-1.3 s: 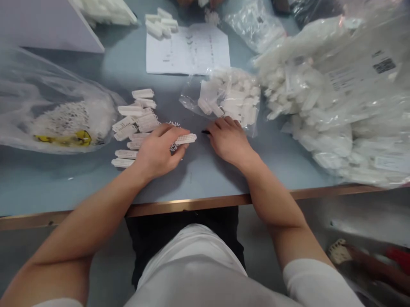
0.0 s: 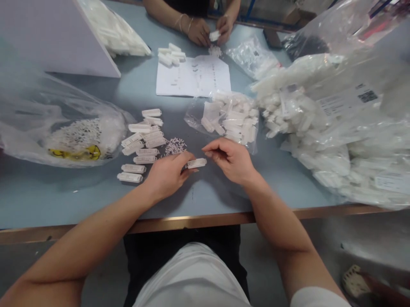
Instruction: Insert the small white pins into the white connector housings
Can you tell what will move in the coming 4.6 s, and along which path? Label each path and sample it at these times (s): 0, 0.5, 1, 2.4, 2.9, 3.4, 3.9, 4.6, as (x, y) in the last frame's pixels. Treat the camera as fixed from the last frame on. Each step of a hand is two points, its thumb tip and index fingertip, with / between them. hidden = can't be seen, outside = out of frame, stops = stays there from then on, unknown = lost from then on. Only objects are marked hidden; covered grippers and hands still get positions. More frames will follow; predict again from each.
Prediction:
white connector housing: (196, 163) (194, 166) (192, 168) (198, 161) (197, 159) (183, 144) (192, 159) (193, 160)
left hand: (195, 168)/(192, 161) (192, 168)/(190, 160) (195, 168)/(190, 163) (194, 164)/(194, 158) (193, 162)/(191, 156) (183, 148)/(176, 141) (192, 163)/(191, 156) (191, 164)/(192, 160)
right hand: (209, 152)/(204, 152) (197, 164)/(196, 162) (195, 168)/(197, 166) (194, 163)/(193, 155) (193, 160)/(192, 152) (189, 165)/(189, 166) (197, 157)/(198, 156) (196, 161)/(196, 161)

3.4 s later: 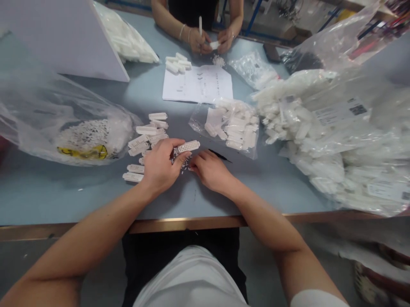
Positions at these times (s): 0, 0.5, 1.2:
white connector housing: (188, 147) (197, 161) (198, 163)
left hand: (189, 151)/(182, 143) (197, 165)/(195, 158) (195, 166)/(197, 162)
right hand: (193, 167)/(192, 168) (202, 159)/(203, 159) (201, 163)/(201, 163)

